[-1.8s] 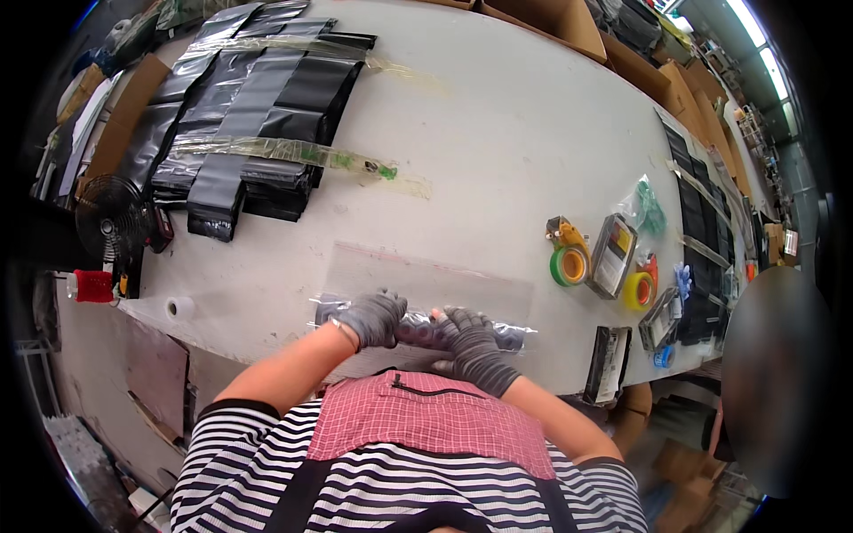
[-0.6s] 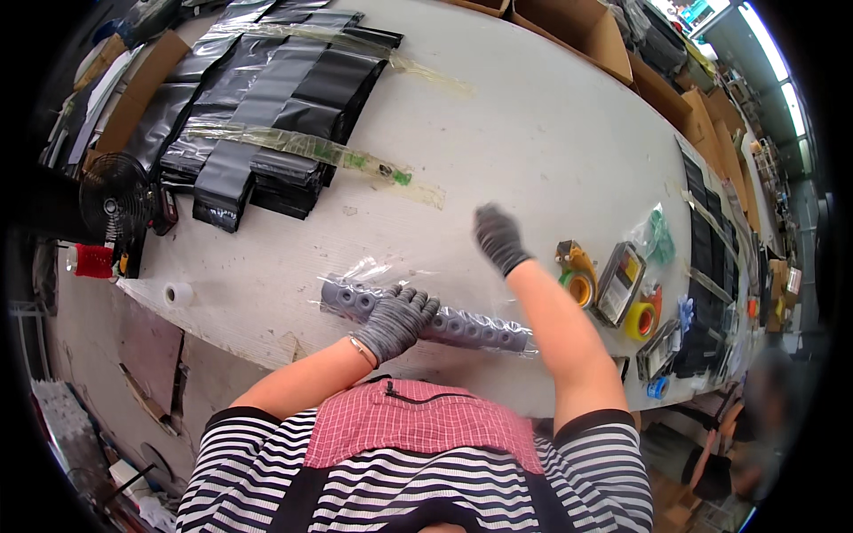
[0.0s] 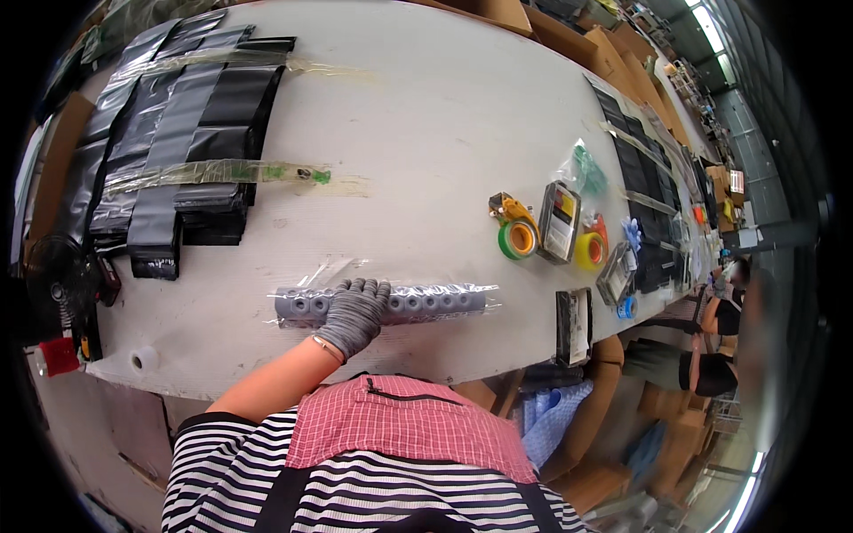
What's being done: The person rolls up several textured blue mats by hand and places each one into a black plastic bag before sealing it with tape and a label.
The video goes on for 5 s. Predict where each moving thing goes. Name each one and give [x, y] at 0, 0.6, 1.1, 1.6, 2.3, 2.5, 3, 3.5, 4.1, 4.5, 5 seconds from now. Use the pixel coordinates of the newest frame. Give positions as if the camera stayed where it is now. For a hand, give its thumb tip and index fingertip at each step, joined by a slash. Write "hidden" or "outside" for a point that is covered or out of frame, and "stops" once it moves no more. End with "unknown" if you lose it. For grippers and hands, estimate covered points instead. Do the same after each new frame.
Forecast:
rolled gray mat in clear plastic wrap: [386, 304] [389, 302] [378, 303] [374, 299] [380, 236] [382, 207] [421, 248] [419, 248] [414, 245] [415, 248] [405, 241]
black plastic mailer bag: hidden hidden hidden hidden hidden hidden [159, 156] [172, 145] [171, 141] [164, 128] [112, 64]
left hand: [375, 322]/[383, 285] [379, 321]/[386, 284] [293, 262]/[289, 254] [302, 271]/[299, 266] [333, 218]/[322, 187] [231, 211]/[229, 192] [177, 219]/[176, 215] [216, 186]/[220, 180] [216, 183]/[219, 181] [204, 166]/[208, 162] unknown
right hand: [488, 416]/[488, 417] [478, 271]/[493, 259] [415, 328]/[412, 282] [422, 321]/[413, 279] [413, 275]/[406, 219] [411, 236]/[417, 196] [434, 298]/[451, 269] [429, 298]/[451, 272] [429, 299]/[453, 271] [431, 298]/[454, 267] [419, 290]/[437, 266]

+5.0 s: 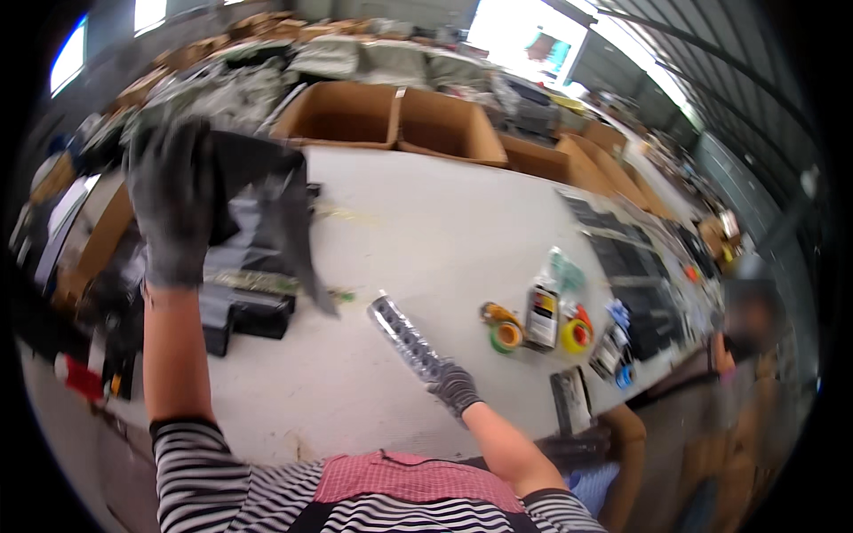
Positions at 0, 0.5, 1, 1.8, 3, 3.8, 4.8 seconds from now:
rolled gray mat in clear plastic wrap: [416, 349] [491, 400] [484, 409] [444, 437] [406, 408] hidden hidden
black plastic mailer bag: [277, 187] [374, 343] [405, 320] [386, 327] [380, 303] [409, 331] [402, 337]
left hand: [201, 137]/[202, 125] [370, 303]/[371, 297] [405, 334]/[407, 323] [409, 390]/[412, 387] [379, 363]/[383, 358] [391, 402]/[391, 402] [377, 405]/[377, 401]
right hand: [429, 388]/[443, 368] [485, 435]/[501, 419] [480, 453]/[493, 437] [465, 478]/[479, 441] [420, 387]/[438, 367] [429, 415]/[428, 416] [535, 341]/[539, 339]

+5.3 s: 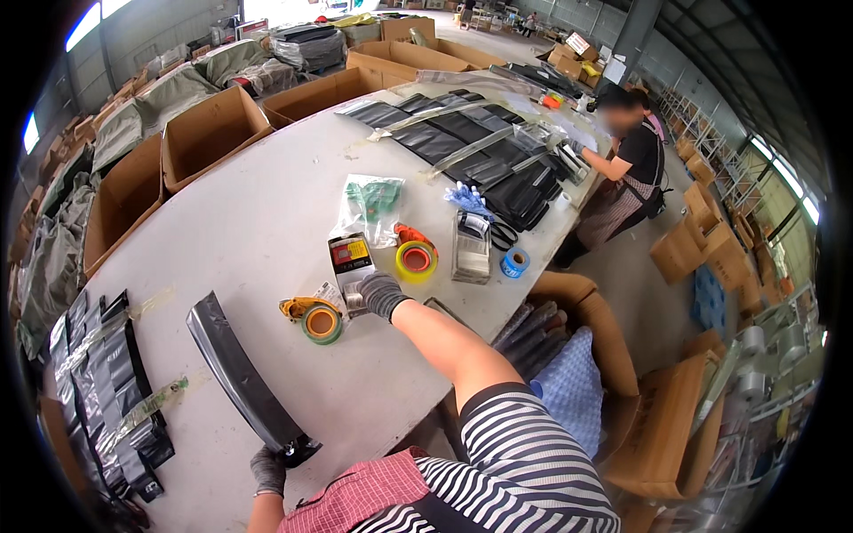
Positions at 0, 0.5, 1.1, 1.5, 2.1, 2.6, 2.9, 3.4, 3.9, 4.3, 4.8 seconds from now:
small white printed card: hidden hidden [338, 352] [307, 441] [302, 450] hidden hidden hidden hidden hidden hidden
left hand: [278, 454]/[277, 447] [281, 454]/[277, 446] [283, 454]/[277, 441] [279, 443]/[278, 438] [280, 443]/[277, 437] [285, 444]/[279, 437] [285, 440]/[282, 435] [284, 430]/[278, 416] [287, 455]/[291, 458] [285, 455]/[290, 459] [285, 430]/[279, 417]
right hand: [364, 295]/[365, 292] [350, 294]/[356, 290] [341, 351]/[338, 345] [308, 436]/[317, 441] [300, 434]/[303, 439] [297, 419]/[294, 419] [295, 425]/[289, 420] [332, 433]/[339, 428] [296, 464]/[293, 456] [346, 481]/[345, 475] [343, 447]/[349, 440]

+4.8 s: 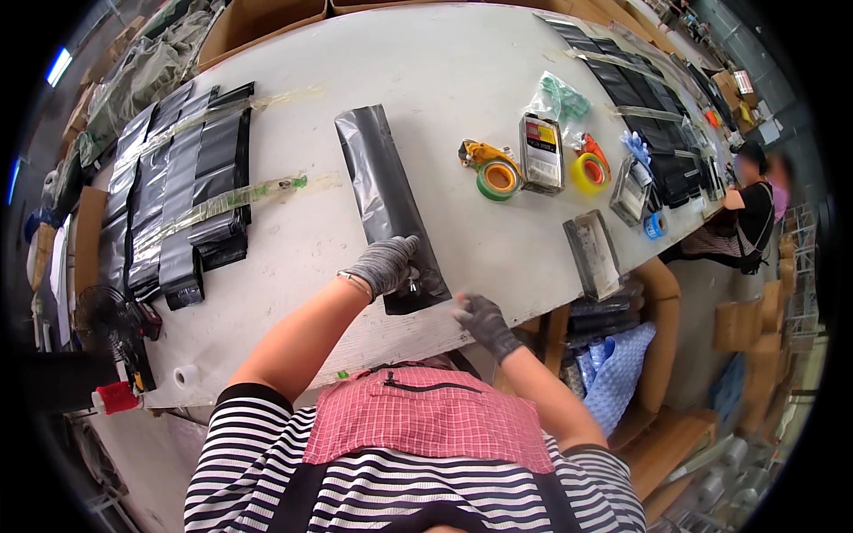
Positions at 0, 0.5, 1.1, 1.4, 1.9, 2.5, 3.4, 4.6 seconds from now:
black plastic mailer bag: [384, 203] [375, 189] [383, 186] [379, 203] [367, 201] [363, 203] [355, 204] [355, 204]
white shipping label: hidden hidden hidden hidden hidden [491, 141] [417, 233] [442, 303]
left hand: [408, 269]/[409, 253] [412, 272]/[412, 266] [384, 267]/[382, 261] [370, 285]/[367, 278] [385, 286]/[359, 240] [389, 282]/[359, 242] [424, 275]/[409, 234] [444, 293]/[439, 284]
right hand: [453, 311]/[457, 306] [435, 253]/[429, 257] [417, 254]/[427, 242] [400, 283]/[416, 270] [498, 170]/[504, 153] [508, 137]/[508, 133] [482, 268]/[469, 269] [452, 288]/[449, 283]

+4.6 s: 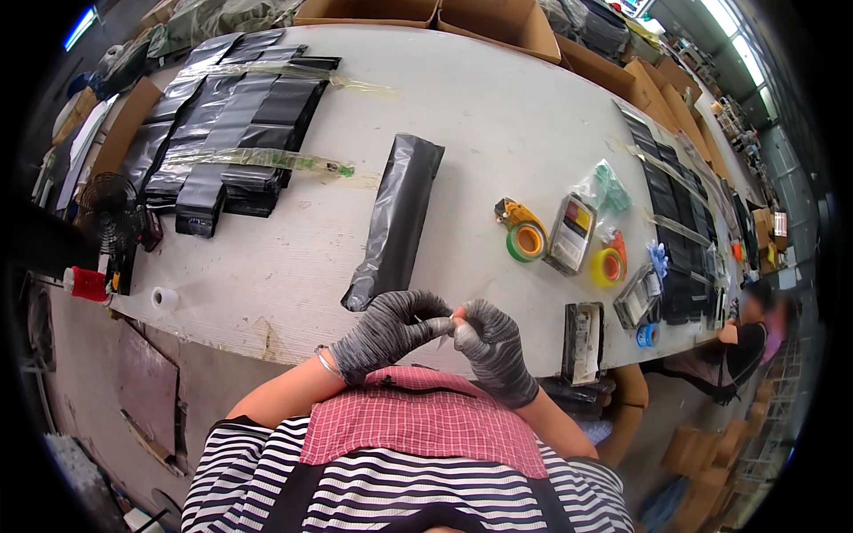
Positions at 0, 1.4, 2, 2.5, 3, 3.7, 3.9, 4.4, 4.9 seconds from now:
black plastic mailer bag: [397, 223] [393, 221] [399, 221] [386, 233] [386, 233] [360, 206] [351, 201] [353, 203] [329, 201]
white shipping label: [441, 336] hidden [396, 225] [389, 227] [389, 227] hidden hidden hidden [326, 199]
yellow-orange tape dispenser with green tape: [524, 233] [524, 233] [503, 256] [440, 340] [438, 341] [351, 276] [398, 315] [436, 318] [351, 277]
left hand: [447, 327]/[444, 317] [408, 217]/[411, 170] [392, 267]/[384, 229] [409, 307]/[426, 329] [333, 292]/[334, 297] [325, 279]/[329, 257] [308, 272]/[304, 257] [364, 297]/[359, 263] [317, 289]/[327, 260]
right hand: [455, 326]/[454, 321] [515, 310]/[521, 300] [500, 263]/[504, 252] [450, 356]/[466, 319] [442, 363]/[454, 326] [364, 303]/[369, 258] [412, 337]/[411, 293] [447, 341]/[448, 295] [375, 285]/[363, 256]

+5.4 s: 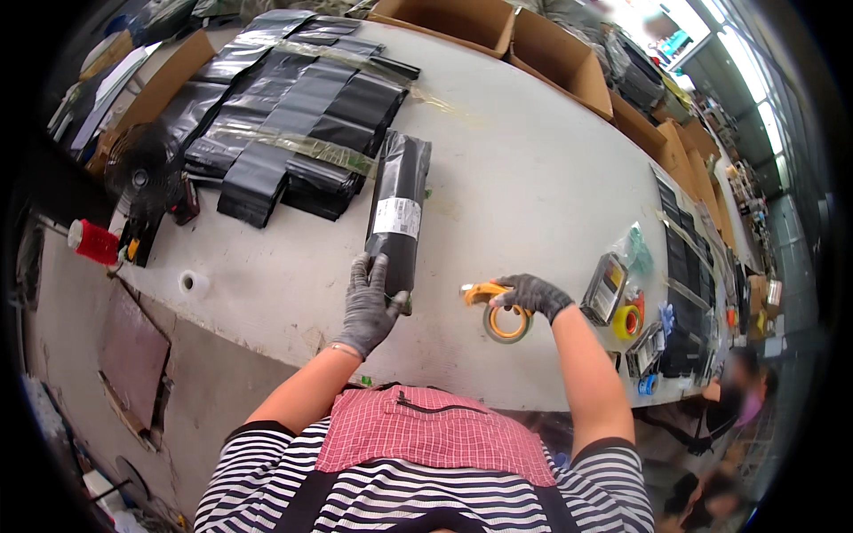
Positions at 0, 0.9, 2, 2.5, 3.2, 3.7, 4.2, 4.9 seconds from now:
black plastic mailer bag: [397, 216] [624, 445] hidden hidden hidden hidden hidden hidden
white shipping label: [397, 217] [627, 449] hidden hidden hidden hidden hidden hidden
yellow-orange tape dispenser with green tape: [501, 310] [513, 325] stops
light blue textured mat: hidden [541, 489] [541, 489] [541, 489] [541, 489] [544, 487] [552, 491] [578, 518]
left hand: [399, 304]/[385, 261] [533, 440]/[561, 394] [515, 401]/[550, 384] [519, 401]/[546, 386] [515, 404]/[540, 388] [522, 410]/[548, 396] [523, 413]/[549, 398] [522, 402]/[550, 389]
right hand: [494, 304]/[494, 288] [592, 478]/[583, 463] [526, 476]/[520, 471] [513, 449]/[527, 442] [544, 451]/[541, 449] [553, 468]/[546, 462] [562, 485]/[552, 480] outside

